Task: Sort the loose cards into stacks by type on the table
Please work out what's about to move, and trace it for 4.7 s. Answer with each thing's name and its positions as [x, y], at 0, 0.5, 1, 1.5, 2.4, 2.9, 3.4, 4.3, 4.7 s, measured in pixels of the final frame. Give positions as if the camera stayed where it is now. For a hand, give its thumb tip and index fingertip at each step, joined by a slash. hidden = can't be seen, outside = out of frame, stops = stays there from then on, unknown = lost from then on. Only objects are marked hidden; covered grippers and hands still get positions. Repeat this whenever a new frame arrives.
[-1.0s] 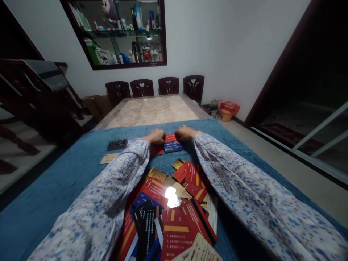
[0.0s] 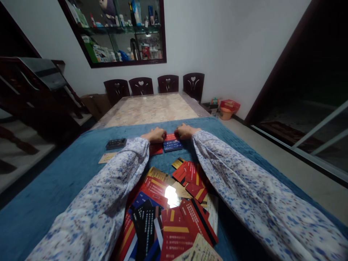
red card with white text: [193, 178] [193, 178] [193, 178] [193, 178] [193, 178] [194, 176] [193, 173] [190, 169] [190, 168]
left hand: [163, 141]/[164, 141] [162, 139]/[166, 138] [169, 145]/[172, 144] [183, 164]/[183, 165] [188, 174]/[183, 175] [193, 180]/[181, 177] [188, 178]/[182, 179] [185, 177]/[178, 183] [181, 170]/[179, 176]
right hand: [179, 138]/[176, 137] [179, 138]/[175, 135] [188, 138]/[182, 137] [195, 159]/[187, 160] [202, 170]/[191, 165] [202, 169]/[193, 168] [200, 169]/[190, 165] [198, 167]/[191, 166] [198, 165]/[193, 165]

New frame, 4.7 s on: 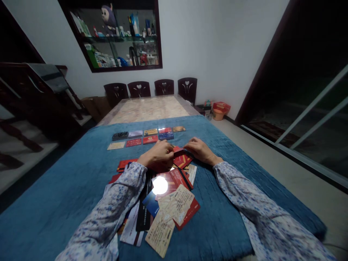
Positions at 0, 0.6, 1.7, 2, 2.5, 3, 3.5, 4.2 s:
left hand: [172, 152]/[171, 157] [170, 148]/[173, 150] [169, 151]/[173, 141] [170, 152]/[173, 141] [170, 152]/[174, 144] [171, 152]/[173, 147] stops
right hand: [185, 149]/[182, 150] [187, 144]/[182, 144] [184, 149]/[180, 140] [184, 151]/[181, 141] [184, 151]/[181, 142] [185, 151]/[181, 144] stops

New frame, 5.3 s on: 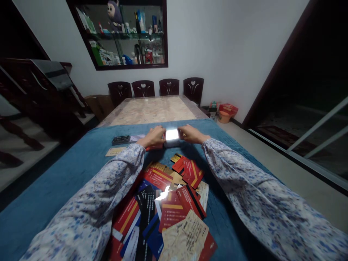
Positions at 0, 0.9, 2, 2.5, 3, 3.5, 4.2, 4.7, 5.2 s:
left hand: [165, 141]/[165, 138] [164, 137]/[164, 135] [163, 139]/[163, 140] [163, 139]/[165, 139] [164, 137]/[166, 138] [166, 143]/[166, 147] [177, 160]/[176, 163] [182, 170]/[183, 170] [185, 171]/[184, 171]
right hand: [182, 138]/[180, 138] [177, 136]/[176, 134] [178, 137]/[175, 137] [178, 138]/[176, 137] [180, 135]/[176, 132] [184, 141]/[182, 141] [190, 155]/[185, 155] [198, 166]/[184, 162] [196, 167]/[187, 162]

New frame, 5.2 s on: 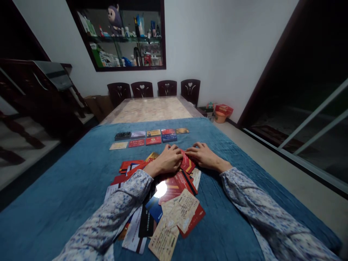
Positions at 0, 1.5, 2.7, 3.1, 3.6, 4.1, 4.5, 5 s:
red card with gold stripe: [186, 162] [184, 159] [182, 152] stops
left hand: [181, 161]/[180, 162] [179, 164]/[175, 164] [172, 152]/[177, 153] [171, 151]/[178, 149] [173, 155]/[178, 146] [173, 155]/[176, 147] [173, 155]/[175, 150] [173, 156]/[175, 150]
right hand: [191, 158]/[183, 154] [187, 161]/[183, 157] [191, 149]/[185, 149] [190, 151]/[185, 146] [188, 153]/[183, 143] [188, 154]/[184, 144] stops

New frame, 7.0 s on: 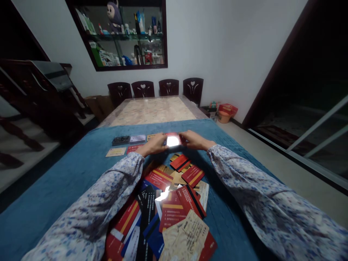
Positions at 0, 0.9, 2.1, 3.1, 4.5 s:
red card with gold stripe: [173, 141] [170, 132] [170, 136] stops
left hand: [167, 147]/[167, 144] [164, 137]/[163, 136] [164, 139]/[163, 139] [164, 140]/[166, 139] [177, 158]/[178, 158]
right hand: [185, 143]/[179, 143] [177, 136]/[176, 134] [178, 137]/[175, 136] [177, 138]/[174, 137] [185, 157]/[179, 155]

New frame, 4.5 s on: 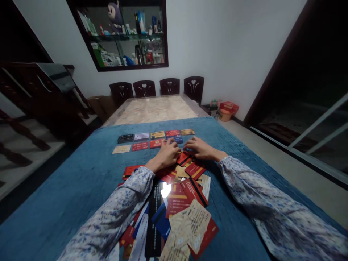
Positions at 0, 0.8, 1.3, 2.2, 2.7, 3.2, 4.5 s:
left hand: [180, 154]/[181, 154] [182, 164]/[179, 165] [180, 164]/[177, 166] [175, 156]/[179, 159] [171, 153]/[178, 153] [171, 152]/[178, 147] [175, 157]/[178, 150]
right hand: [188, 153]/[182, 151] [192, 159]/[186, 157] [191, 160]/[186, 158] [191, 154]/[187, 154] [192, 152]/[186, 147] [192, 151]/[187, 146] [191, 155]/[185, 143]

